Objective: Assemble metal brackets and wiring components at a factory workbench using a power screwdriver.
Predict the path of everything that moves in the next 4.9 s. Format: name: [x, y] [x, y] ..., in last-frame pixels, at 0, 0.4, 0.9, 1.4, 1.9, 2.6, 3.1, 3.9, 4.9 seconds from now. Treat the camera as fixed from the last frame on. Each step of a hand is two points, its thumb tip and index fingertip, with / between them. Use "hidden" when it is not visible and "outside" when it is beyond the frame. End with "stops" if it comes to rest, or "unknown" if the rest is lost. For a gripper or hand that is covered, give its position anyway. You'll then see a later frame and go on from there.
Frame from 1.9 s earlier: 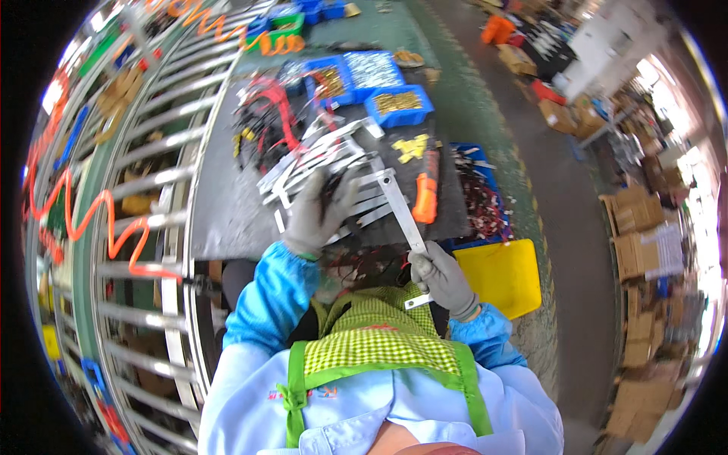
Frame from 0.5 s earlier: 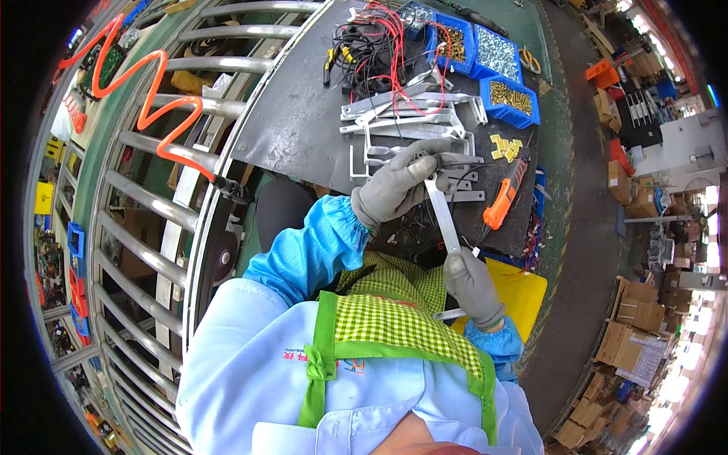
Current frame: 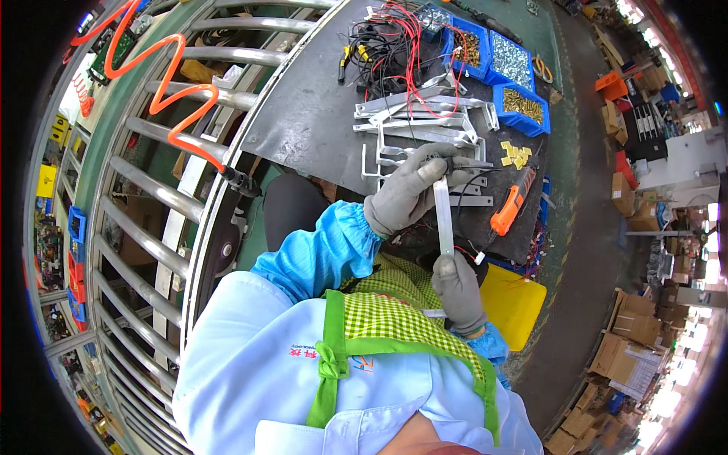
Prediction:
bent silver metal bracket: [446, 237] [443, 240] [434, 249] [443, 240] [439, 240] [436, 233] [461, 228] [461, 217] [458, 180]
small black switch with wires: [448, 165] hidden hidden hidden hidden [430, 154] [427, 162] [412, 148] [465, 188]
left hand: [438, 161]/[456, 149] [454, 163]/[462, 175] [434, 169]/[447, 178] [430, 144]/[444, 158] [420, 147]/[436, 157] [421, 141]/[437, 155] [424, 136]/[432, 167] [409, 119]/[421, 148] [459, 188]/[469, 173]
right hand: [445, 260]/[438, 270] [442, 268]/[436, 278] [435, 273]/[430, 281] [456, 276]/[448, 279] [454, 278]/[448, 288] [447, 271]/[443, 283] [489, 259]/[483, 260] [492, 265]/[489, 267] [466, 234]/[465, 228]

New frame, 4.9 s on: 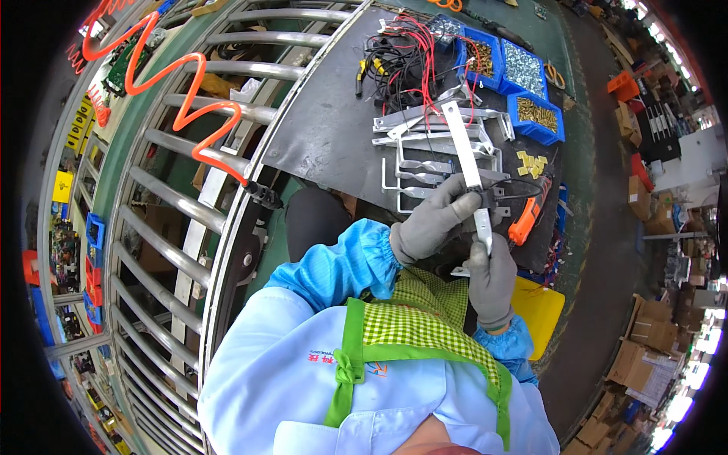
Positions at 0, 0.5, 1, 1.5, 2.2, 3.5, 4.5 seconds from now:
bent silver metal bracket: [475, 191] [459, 206] [450, 173] [469, 195] [475, 221] [466, 180] [459, 155]
small black switch with wires: [482, 199] [450, 219] [449, 182] [463, 208] [458, 230] [461, 185] [457, 162]
small yellow insulating tab: hidden hidden [520, 150] [471, 201] [468, 227] hidden hidden
left hand: [476, 200]/[486, 184] [441, 207]/[461, 214] [447, 181]/[455, 171] [462, 219]/[467, 190] [458, 242]/[470, 222] [463, 190]/[468, 183] [456, 168]/[458, 158]
right hand: [484, 245]/[482, 238] [526, 174]/[519, 163] [522, 160]/[526, 151] [481, 208]/[484, 192] [481, 235]/[475, 216] [534, 109]/[533, 100] [550, 117]/[555, 114]

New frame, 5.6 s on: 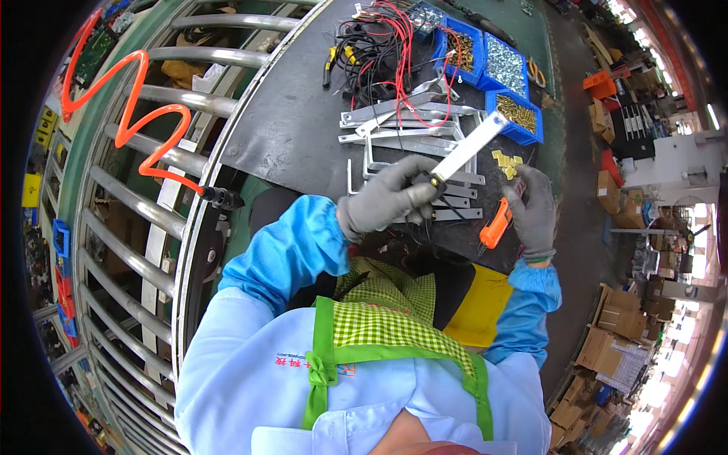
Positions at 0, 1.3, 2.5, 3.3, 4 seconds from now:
bent silver metal bracket: [439, 176] [445, 189] [449, 201] [445, 180] [440, 172]
small black switch with wires: [435, 182] [438, 194] [440, 206] [432, 179] [432, 173]
orange and black power screwdriver: [503, 214] [539, 303] [527, 318] [511, 227] [512, 215]
left hand: [435, 193]/[442, 178] [442, 201]/[444, 191] [444, 214]/[446, 203] [428, 193]/[446, 162] [434, 190]/[433, 155]
right hand: [506, 194]/[515, 174] [529, 374]/[606, 283] [500, 368]/[532, 283] [512, 221]/[500, 213] [391, 253]/[405, 235]

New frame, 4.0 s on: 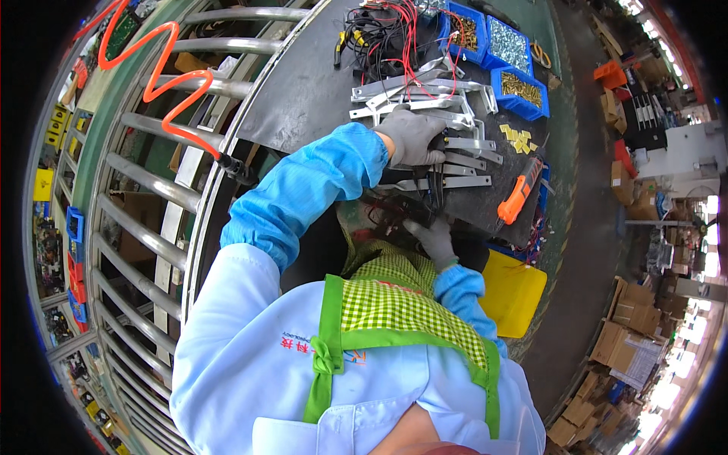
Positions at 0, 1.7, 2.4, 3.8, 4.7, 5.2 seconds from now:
bunch of wired metal brackets: [436, 173] [627, 285] [560, 176] [540, 174] hidden hidden
left hand: [441, 159]/[439, 127] [460, 169]/[471, 152] [450, 185]/[466, 169] [462, 183]/[474, 165] [389, 94]/[391, 72] [389, 75]/[387, 67]
right hand: [402, 228]/[416, 211] [667, 295]/[674, 280] [575, 191]/[578, 191] [558, 230]/[565, 225] [428, 118]/[424, 109] [547, 119]/[540, 111]

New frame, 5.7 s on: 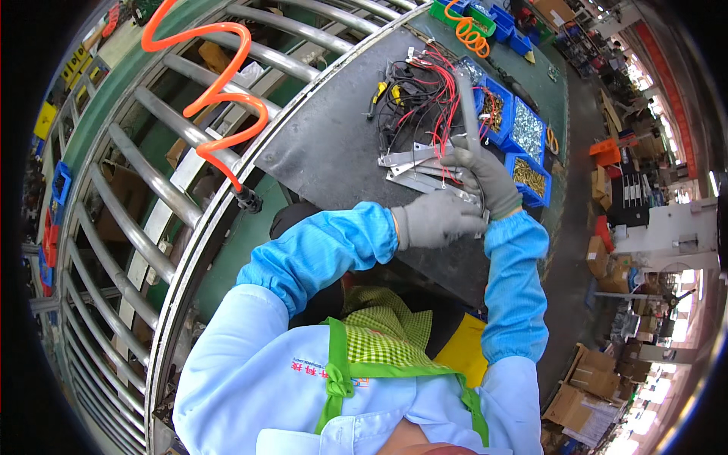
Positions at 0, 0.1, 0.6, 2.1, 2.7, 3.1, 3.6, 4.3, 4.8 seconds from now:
bent silver metal bracket: [473, 142] [475, 135] [671, 330] [456, 297] [444, 295] [449, 303] [462, 281] [434, 225] [444, 234]
small black switch with wires: hidden hidden [471, 254] [471, 240] [470, 241] [458, 245] [461, 284] [435, 228] [440, 238]
small yellow insulating tab: hidden hidden hidden hidden hidden hidden hidden [504, 213] [468, 242]
left hand: [458, 229]/[483, 223] [460, 249]/[486, 242] [465, 263]/[477, 249] [467, 223]/[484, 235] [466, 233]/[475, 229] [463, 249]/[470, 241] [460, 294]/[464, 284] [434, 228]/[438, 228] [440, 248]/[448, 228]
right hand: [461, 151]/[452, 146] [468, 144]/[462, 129] [677, 314]/[684, 296] [451, 317]/[437, 317] [434, 314]/[429, 315] [445, 321]/[432, 329] [442, 301]/[438, 295] [505, 215]/[509, 202] [479, 245]/[479, 236]

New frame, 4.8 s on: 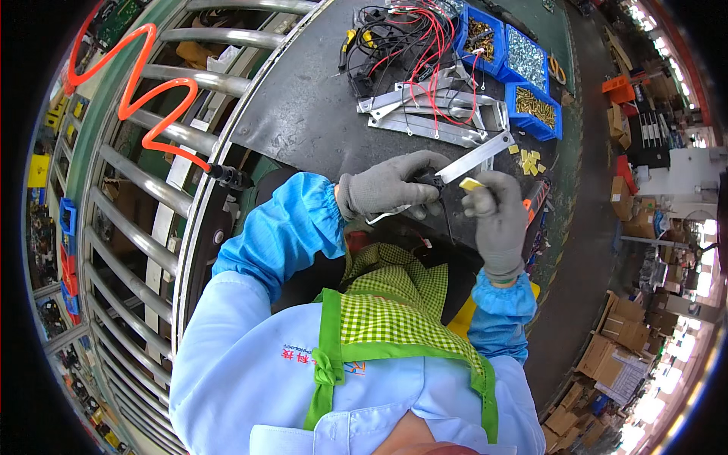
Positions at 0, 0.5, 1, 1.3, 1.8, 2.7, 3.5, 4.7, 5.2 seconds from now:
bent silver metal bracket: [441, 177] [440, 183] [444, 192] [446, 199] [447, 188] [439, 159] [439, 172] [416, 149] [429, 163]
small black switch with wires: [438, 182] [436, 189] [429, 197] [430, 203] [437, 191] [433, 165] [429, 176] [410, 159] [425, 169]
small yellow insulating tab: [470, 184] [456, 178] [436, 194] [438, 200] hidden hidden hidden [412, 153] [427, 164]
left hand: [438, 194]/[447, 171] [436, 199]/[448, 176] [430, 207]/[443, 191] [433, 213]/[444, 197] [440, 199]/[447, 188] [437, 171]/[441, 163] [440, 192]/[440, 165] [407, 157]/[415, 152] [426, 170]/[430, 163]
right hand: [482, 186]/[483, 176] [463, 184]/[468, 177] [450, 207]/[448, 186] [451, 212]/[447, 191] [464, 199]/[457, 172] [541, 106]/[545, 103] [433, 187]/[453, 168] [537, 154]/[530, 128] [537, 211]/[539, 198]

